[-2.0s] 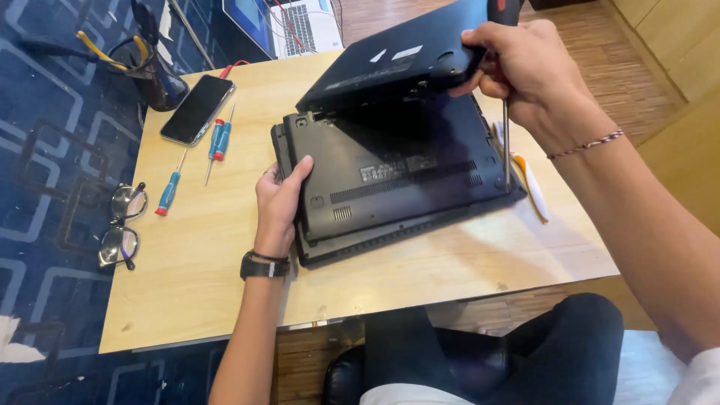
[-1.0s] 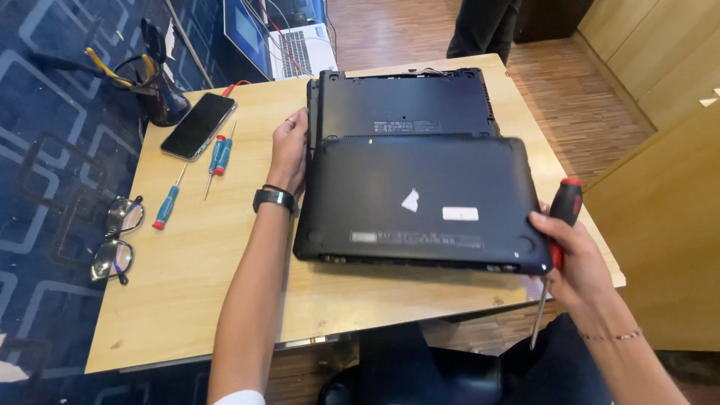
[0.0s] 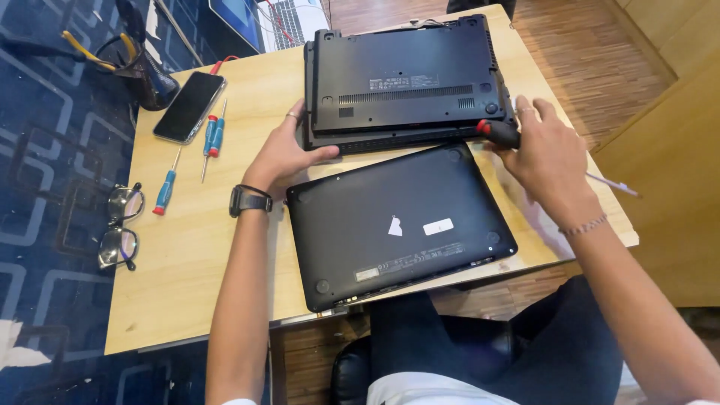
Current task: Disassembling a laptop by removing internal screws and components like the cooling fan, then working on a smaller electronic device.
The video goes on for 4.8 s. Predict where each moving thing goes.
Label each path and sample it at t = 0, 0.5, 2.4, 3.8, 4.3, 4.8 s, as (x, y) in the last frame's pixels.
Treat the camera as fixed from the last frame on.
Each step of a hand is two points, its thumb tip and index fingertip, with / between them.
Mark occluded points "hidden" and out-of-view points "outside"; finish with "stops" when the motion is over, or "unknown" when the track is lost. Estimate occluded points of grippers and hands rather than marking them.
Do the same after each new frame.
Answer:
black laptop bottom cover with stickers: (401, 224) (401, 224) hidden (398, 92) stops
large red and black screwdriver: (540, 150) (537, 121) hidden (545, 84) (439, 129) (542, 165)
stack of black laptops: (405, 88) (406, 87) (415, 120) stops
left hand: (337, 146)/(299, 97) (345, 142)/(313, 97) (309, 239)/(291, 212) (297, 228)/(287, 197) (303, 160)/(277, 189) (334, 196)/(317, 169)
right hand: (483, 149)/(517, 106) (512, 122)/(513, 96) unknown

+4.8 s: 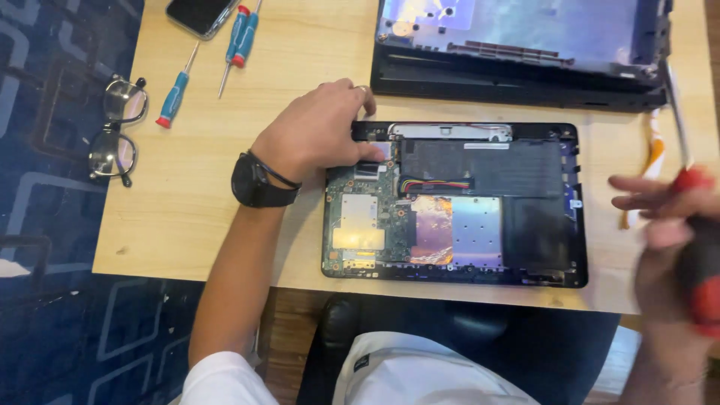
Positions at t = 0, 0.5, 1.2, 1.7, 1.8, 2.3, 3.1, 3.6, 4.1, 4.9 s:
small black laptop: (453, 202) (444, 221) (381, 253) (440, 188) stops
large red and black screwdriver: (698, 202) (593, 259) (719, 236) (694, 237) (654, 230) (687, 230) (684, 229) (671, 228) (666, 229) (660, 232)
left hand: (383, 157)/(369, 115) (367, 205)/(338, 192) (351, 337)/(330, 301) (375, 272)/(383, 252) (327, 223)/(299, 193) (337, 121)/(314, 102) (485, 205)/(511, 189) (466, 193)/(469, 194) (498, 186)/(479, 190) (501, 183)/(485, 189)
right hand: (658, 205)/(643, 215) (510, 300)/(577, 275) (625, 249)/(695, 251) (655, 243)/(681, 241) (607, 241)/(640, 236) (669, 253)/(673, 238) (662, 240)/(673, 235) (636, 240)/(659, 236) (630, 244)/(653, 239) (627, 242)/(642, 244)

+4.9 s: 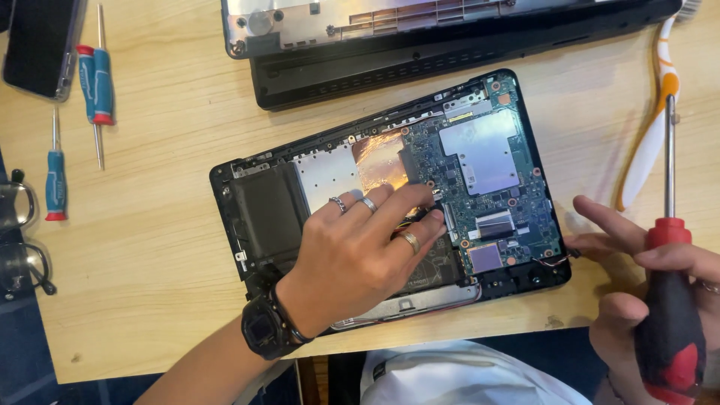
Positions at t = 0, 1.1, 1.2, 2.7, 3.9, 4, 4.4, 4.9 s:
large red and black screwdriver: (669, 250) (657, 243) (682, 266) outside (627, 117) (611, 128) (617, 18) (672, 22)
left hand: (443, 216)/(423, 227) (456, 244)/(439, 230) (446, 252)/(454, 225) (349, 146)/(370, 157) (431, 148)/(426, 151) (420, 141)/(418, 147) (401, 123)/(397, 131) (374, 98)/(391, 97)
right hand: (624, 266)/(645, 268) (613, 267)/(646, 261) (624, 299)/(656, 290) outside (624, 114)/(617, 97) (605, 114)/(611, 97) outside outside

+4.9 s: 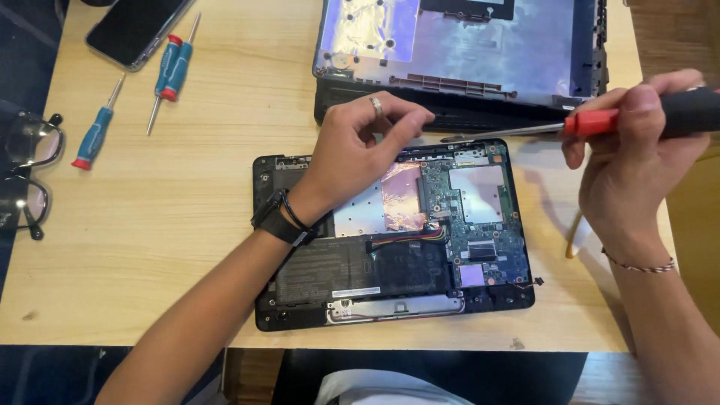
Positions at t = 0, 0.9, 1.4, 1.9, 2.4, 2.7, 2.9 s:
large red and black screwdriver: (602, 121) (550, 141) (536, 118) (479, 82) (477, 98) (440, 116) (463, 96)
left hand: (421, 121)/(429, 126) (401, 116)/(409, 133) (434, 150)/(446, 132) (441, 149)/(412, 160) (454, 156)/(460, 162) (450, 161)/(420, 156) (447, 158)/(459, 140)
right hand: (635, 91)/(635, 103) (564, 118)/(589, 114) (503, 128)/(521, 103) (426, 117)/(467, 49) (431, 117)/(487, 59) (420, 123)/(458, 76) (411, 120)/(447, 79)

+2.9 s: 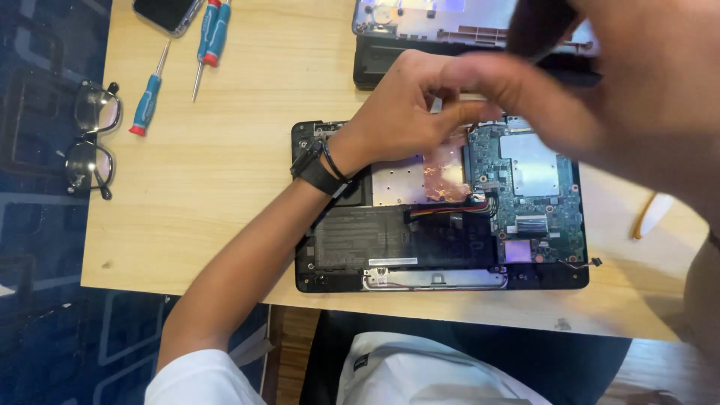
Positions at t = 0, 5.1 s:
large red and black screwdriver: (531, 39) (362, 166)
left hand: (504, 114)/(521, 93) (351, 134)/(317, 104)
right hand: (466, 71)/(513, 19) (381, 167)/(381, 116)

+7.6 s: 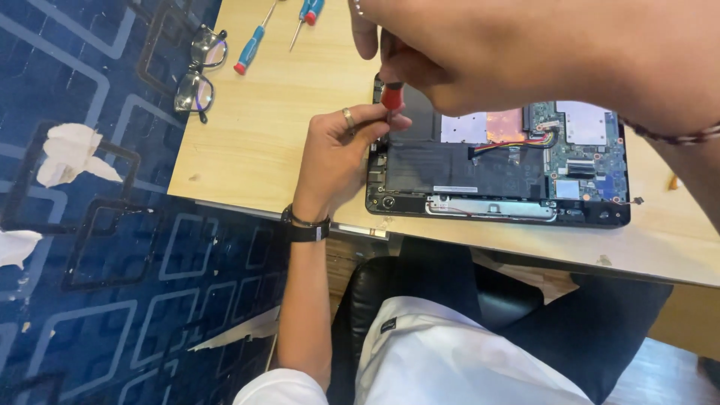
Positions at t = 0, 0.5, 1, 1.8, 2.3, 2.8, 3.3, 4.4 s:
large red and black screwdriver: (391, 85) (395, 85) (395, 83) (378, 70) (371, 60) (376, 65) (381, 69) (462, 34)
left hand: (390, 122)/(400, 106) (396, 125)/(396, 125) (405, 127)/(395, 120) (399, 115)/(398, 95) (389, 107)/(390, 98) (393, 103)/(395, 101) (391, 109)/(391, 103) (383, 139)/(379, 143)
right hand: (411, 65)/(385, 50) (380, 83)/(407, 66) (361, 68)/(409, 60) (388, 65)/(355, 21) (387, 60)/(426, 25) unknown

